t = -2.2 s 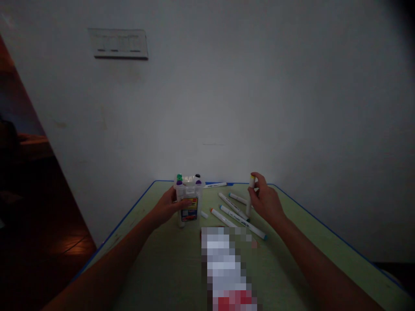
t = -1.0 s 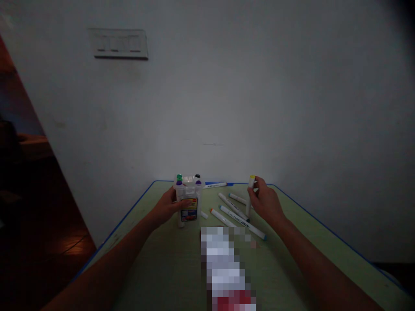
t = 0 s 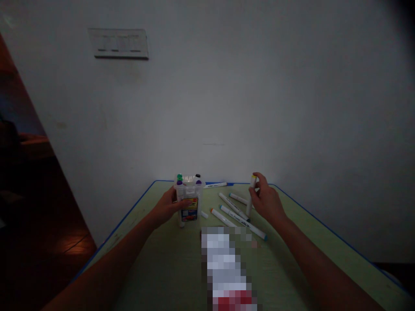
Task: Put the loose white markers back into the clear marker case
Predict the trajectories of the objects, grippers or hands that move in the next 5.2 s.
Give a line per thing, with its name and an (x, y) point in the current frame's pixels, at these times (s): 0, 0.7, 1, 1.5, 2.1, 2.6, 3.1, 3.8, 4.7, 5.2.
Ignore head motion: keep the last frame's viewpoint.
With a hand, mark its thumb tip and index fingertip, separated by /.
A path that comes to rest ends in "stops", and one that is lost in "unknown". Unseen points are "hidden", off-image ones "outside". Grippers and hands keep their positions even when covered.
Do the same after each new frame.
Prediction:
right hand: (253, 188)/(253, 175) (251, 188)/(250, 182) (250, 188)/(250, 185) (251, 188)/(252, 177) stops

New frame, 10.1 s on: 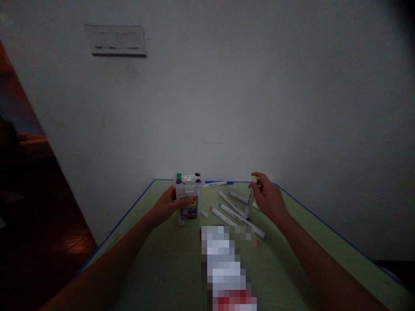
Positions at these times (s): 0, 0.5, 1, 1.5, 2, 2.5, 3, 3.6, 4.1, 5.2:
white marker with yellow ends: (251, 198) (250, 198) (251, 197) (251, 198) (247, 170) (183, 168) (187, 189) stops
left hand: (192, 200)/(190, 189) (192, 200)/(190, 189) (193, 200)/(191, 191) (192, 200)/(191, 190) (190, 201)/(189, 189) (188, 204)/(187, 188) (189, 206)/(186, 191) (187, 208)/(186, 189) (189, 207)/(187, 190) (190, 207)/(188, 191)
right hand: (252, 183)/(250, 175) (252, 183)/(250, 176) (252, 183)/(250, 176) (252, 183)/(249, 176) (257, 155)/(259, 152) (179, 152)/(178, 155) (187, 181)/(182, 182) (216, 181)/(213, 180) (236, 209)/(232, 207) (240, 214)/(238, 215)

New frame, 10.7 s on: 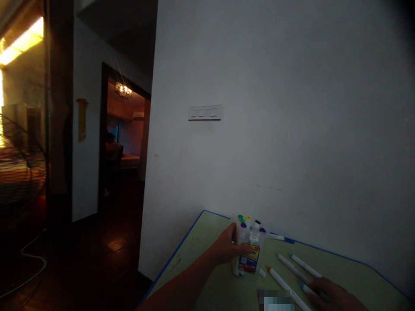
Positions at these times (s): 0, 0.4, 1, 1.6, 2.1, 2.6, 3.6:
left hand: (256, 254)/(249, 233) (257, 254)/(249, 233) (256, 245)/(251, 232) (261, 251)/(255, 235) (260, 248)/(255, 234) stops

